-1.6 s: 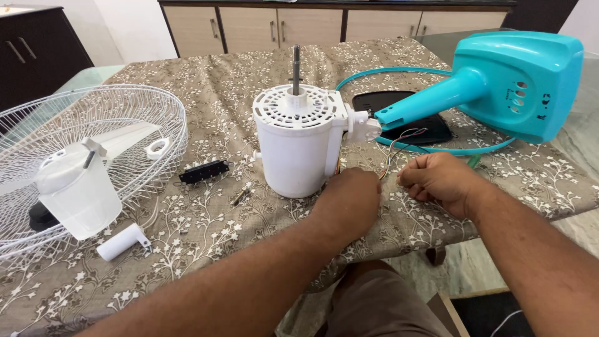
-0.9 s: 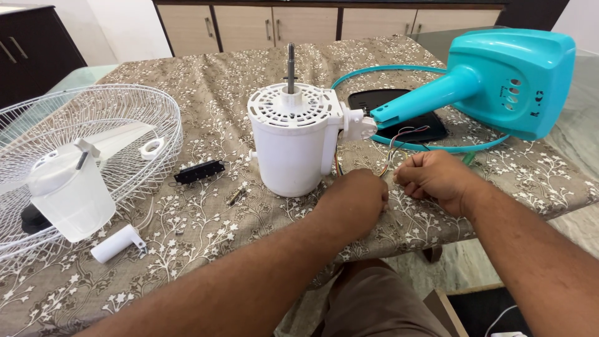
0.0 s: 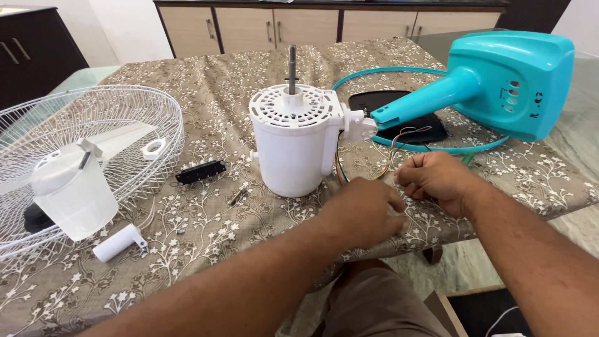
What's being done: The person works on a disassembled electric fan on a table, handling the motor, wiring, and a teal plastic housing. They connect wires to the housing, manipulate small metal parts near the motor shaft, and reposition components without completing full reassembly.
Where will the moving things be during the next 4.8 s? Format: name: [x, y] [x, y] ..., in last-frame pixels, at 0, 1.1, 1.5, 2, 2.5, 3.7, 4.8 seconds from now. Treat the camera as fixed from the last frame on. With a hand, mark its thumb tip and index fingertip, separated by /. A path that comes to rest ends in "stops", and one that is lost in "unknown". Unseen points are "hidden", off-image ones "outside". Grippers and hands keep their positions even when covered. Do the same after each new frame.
white fan motor: [296, 139] [296, 139] [296, 139] [296, 139] [296, 139] [281, 149] [298, 154]
bundle of colored motor wires: [388, 164] [388, 164] [388, 164] [388, 164] [388, 164] [399, 149] [408, 147]
left hand: [402, 226]/[398, 213] [276, 204]/[292, 201] [217, 178]/[211, 178] [224, 208]/[214, 195] [250, 100]/[253, 133] [271, 186]/[262, 122] [278, 105]/[284, 81]
right hand: [398, 176]/[400, 179] [268, 228]/[267, 217] [273, 241]/[279, 231] [272, 239]/[280, 231] [387, 101]/[379, 129] [332, 143]/[316, 139] [336, 163]/[337, 136]

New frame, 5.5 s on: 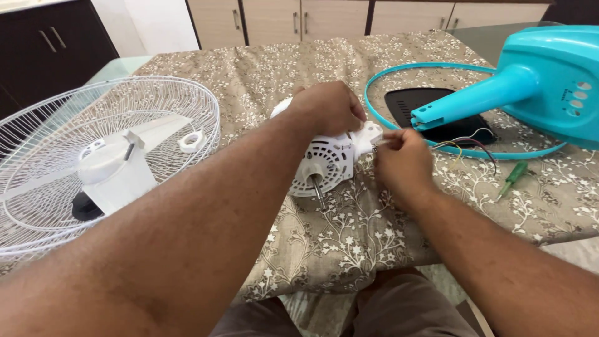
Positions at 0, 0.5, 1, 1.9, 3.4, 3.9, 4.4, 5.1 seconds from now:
teal plastic fan base housing: [533, 86] [533, 86] [533, 86] [533, 86] [533, 86] [533, 86] [525, 89] [484, 66]
bundle of colored motor wires: [445, 144] [403, 116] [361, 87] [373, 88] [360, 97] [361, 101] [357, 98] [359, 74]
left hand: [354, 130]/[359, 124] [363, 121]/[355, 100] [360, 93]/[356, 95] [362, 99]/[361, 62] [358, 95]/[351, 108] [357, 101]/[338, 116] [353, 96]/[342, 110] [355, 68]/[349, 79]
right hand: [379, 151]/[382, 139] [415, 133]/[420, 131] [361, 91]/[372, 90] [397, 93]/[394, 97] [365, 97]/[364, 100] [371, 103]/[370, 103] [462, 97]/[475, 108] [435, 49]/[421, 64]

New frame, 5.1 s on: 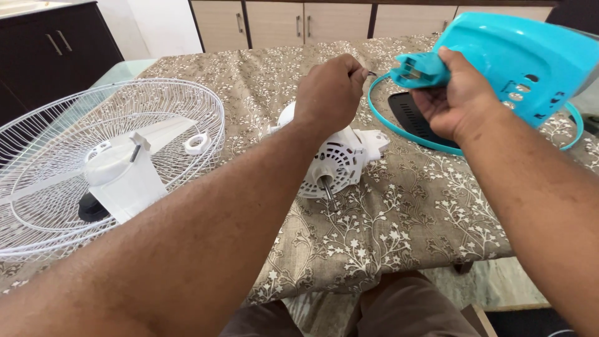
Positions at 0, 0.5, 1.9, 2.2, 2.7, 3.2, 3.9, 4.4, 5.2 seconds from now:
teal plastic fan base housing: [496, 66] [468, 73] [443, 67] [441, 60] [467, 69] [446, 69] [441, 68] [440, 68] [426, 66]
bundle of colored motor wires: [371, 73] [373, 64] [360, 82] [352, 82] [340, 82] [362, 73] [364, 69] [365, 74] [368, 83]
left hand: [366, 68]/[359, 79] [367, 61]/[359, 68] [354, 80]/[351, 95] [351, 86]/[350, 94] [352, 82]/[349, 85] [350, 75]/[352, 64] [354, 78]/[359, 69] [352, 79]/[356, 74] [353, 86]/[356, 86]
right hand: [446, 48]/[431, 64] [423, 42]/[405, 68] [398, 59]/[386, 81] [397, 71]/[384, 87] [400, 76]/[385, 87] [407, 49]/[393, 70] [407, 45]/[394, 73] [409, 49]/[398, 75] [405, 50]/[389, 77]

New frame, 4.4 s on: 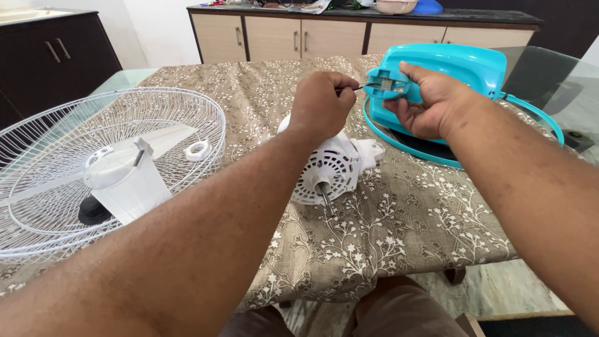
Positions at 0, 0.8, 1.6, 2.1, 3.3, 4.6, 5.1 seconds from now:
teal plastic fan base housing: [434, 81] [421, 79] [426, 78] [421, 75] hidden [421, 68] [422, 68]
left hand: [351, 91]/[354, 86] [351, 98]/[354, 98] [349, 87]/[350, 88] [348, 92]/[350, 93] [342, 87]/[341, 87] [354, 88]/[350, 89] [352, 93]/[345, 93]
right hand: [404, 64]/[394, 88] [400, 65]/[385, 90] [401, 63]/[388, 90] [399, 68]/[369, 81] unknown

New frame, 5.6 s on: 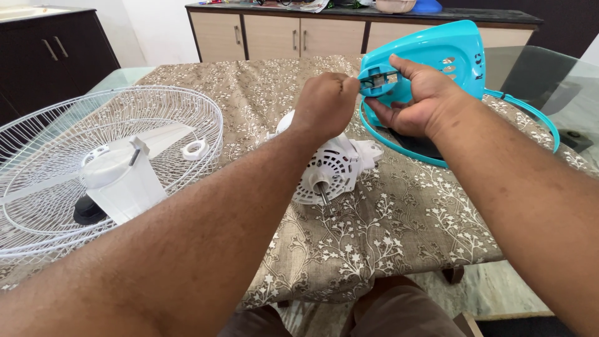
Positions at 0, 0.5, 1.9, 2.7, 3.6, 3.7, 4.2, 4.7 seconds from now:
left hand: [352, 80]/[351, 96] [354, 88]/[354, 89] [353, 93]/[355, 87] [353, 90]/[349, 84] [360, 99]/[347, 59] [360, 98]/[348, 58] [360, 88]/[349, 59] [355, 86]/[347, 91]
right hand: [395, 56]/[383, 70] [397, 55]/[384, 70] [397, 53]/[383, 70] [394, 57]/[383, 75] [390, 57]/[382, 75] [392, 56]/[380, 74] [401, 51]/[394, 82] [400, 55]/[395, 82]

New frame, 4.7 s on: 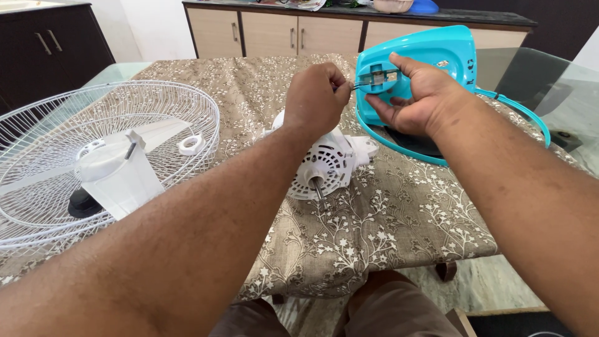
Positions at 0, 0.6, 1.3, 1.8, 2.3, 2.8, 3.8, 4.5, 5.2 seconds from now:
teal plastic fan base housing: [416, 70] [416, 70] [414, 70] [417, 70] [424, 75] [424, 84] [430, 91] stops
bundle of colored motor wires: [359, 85] [364, 85] [365, 83] [369, 75] [366, 85] [362, 85] [361, 97] [374, 79] [375, 99]
left hand: [351, 85]/[343, 90] [357, 87]/[354, 100] [353, 94]/[358, 85] [363, 93]/[363, 87] [349, 89]/[350, 91] [343, 80]/[343, 83] [359, 85]/[358, 77] [355, 84]/[349, 104] [365, 102]/[356, 123]
right hand: [396, 55]/[391, 82] [394, 59]/[383, 84] [398, 56]/[393, 81] [409, 41]/[395, 65] [403, 55]/[395, 71] [413, 116]/[414, 117] [365, 99]/[366, 95] [389, 97]/[387, 103] [394, 83]/[386, 91]

